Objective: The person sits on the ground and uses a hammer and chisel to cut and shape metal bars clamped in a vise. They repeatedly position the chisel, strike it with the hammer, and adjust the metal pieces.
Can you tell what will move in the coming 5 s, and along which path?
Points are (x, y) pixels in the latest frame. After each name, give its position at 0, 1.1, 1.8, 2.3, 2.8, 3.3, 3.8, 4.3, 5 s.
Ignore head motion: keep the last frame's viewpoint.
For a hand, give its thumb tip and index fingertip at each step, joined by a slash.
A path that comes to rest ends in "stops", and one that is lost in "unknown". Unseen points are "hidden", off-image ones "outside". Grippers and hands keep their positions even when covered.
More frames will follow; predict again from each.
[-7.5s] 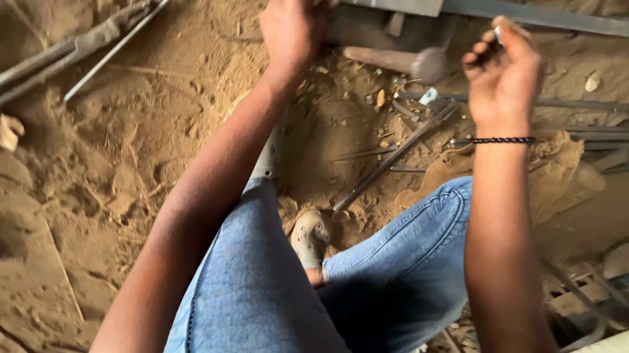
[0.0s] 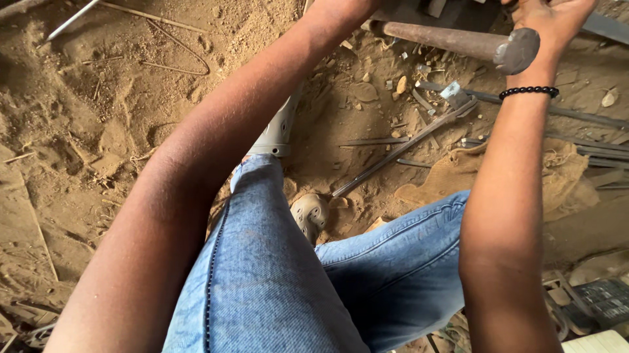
short flat metal strip: hidden hidden hidden (460, 1) (460, 1) (460, 1) outside outside outside
right hand: outside outside outside outside/(500, 6) outside outside (449, 12)/(463, 4) (410, 8)/outside outside

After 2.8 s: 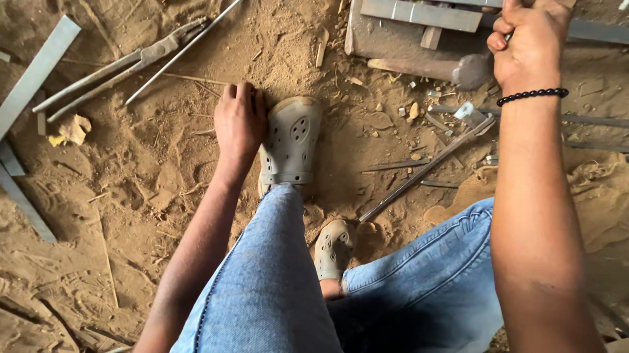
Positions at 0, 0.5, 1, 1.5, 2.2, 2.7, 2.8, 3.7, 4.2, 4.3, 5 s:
short flat metal strip: (482, 2) (438, 15) (259, 19) (232, 33) (239, 37) (256, 64) (296, 107) (475, 156) (580, 49) (578, 55) (535, 40)
short flat metal strip: (421, 14) (421, 14) (408, 20) outside outside stops
long iron tongs: (128, 64) (128, 64) (128, 64) (128, 64) (128, 64) (128, 64) (128, 64) (107, 71) (278, 15) (306, 42) (356, 60)
left hand: (258, 92)/(250, 92) (373, 50)/outside (263, 85)/(269, 84) (249, 100)/(256, 89) (249, 87)/(250, 70) (254, 126)/(253, 115) (200, 122)/(200, 105) (117, 95)/(114, 100) (303, 68)/(308, 43) (322, 82)/(321, 63) (363, 88)/(390, 49)
right hand: (505, 5)/outside outside (447, 30)/(460, 22) (399, 31)/(400, 21) (279, 21)/(281, 13) (246, 79)/(248, 59) (288, 114)/(286, 100) (469, 168)/(466, 155) (586, 58)/(610, 27) (589, 60)/(615, 29) (544, 34)/(542, 18)

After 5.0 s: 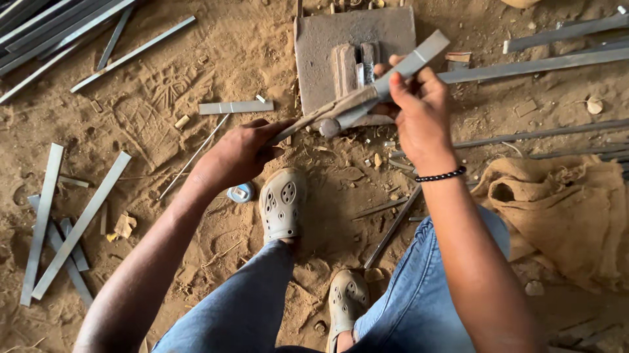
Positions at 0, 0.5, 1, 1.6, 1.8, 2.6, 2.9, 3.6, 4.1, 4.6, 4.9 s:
short flat metal strip: (393, 78) (396, 74) (405, 72) (380, 78) (373, 55) (340, 87) (341, 89) (342, 95) (342, 89) (305, 95) (307, 98)
long iron tongs: (290, 130) (285, 131) (287, 128) (282, 123) (275, 112) (246, 112) (284, 87) (257, 80) (252, 56) (251, 52) (238, 61)
long flat metal bar: (521, 68) (521, 68) (521, 68) (521, 68) (521, 68) (511, 78) (533, 117) stops
brown burlap sack: (558, 218) (558, 218) (558, 218) (558, 218) (558, 218) (558, 218) (558, 218) (538, 210) (592, 215) (399, 111) (397, 108)
left hand: (282, 150)/(295, 117) (284, 141)/(295, 119) (277, 142)/(286, 121) (280, 134)/(269, 129) (275, 133)/(257, 125) (238, 111)/(231, 119) (268, 95)/(256, 94) (248, 82)/(244, 82) (243, 57)/(239, 55) (242, 54)/(234, 54) (246, 75)/(238, 63)
right hand: (394, 73)/(391, 62) (394, 74)/(392, 65) (408, 68)/(403, 65) (361, 85)/(366, 73) (357, 67)/(358, 57) (405, 104)/(394, 88) (466, 174)/(468, 151) (548, 197)/(582, 194) (521, 207)/(549, 180) (371, 109)/(399, 70) (357, 97)/(365, 60)

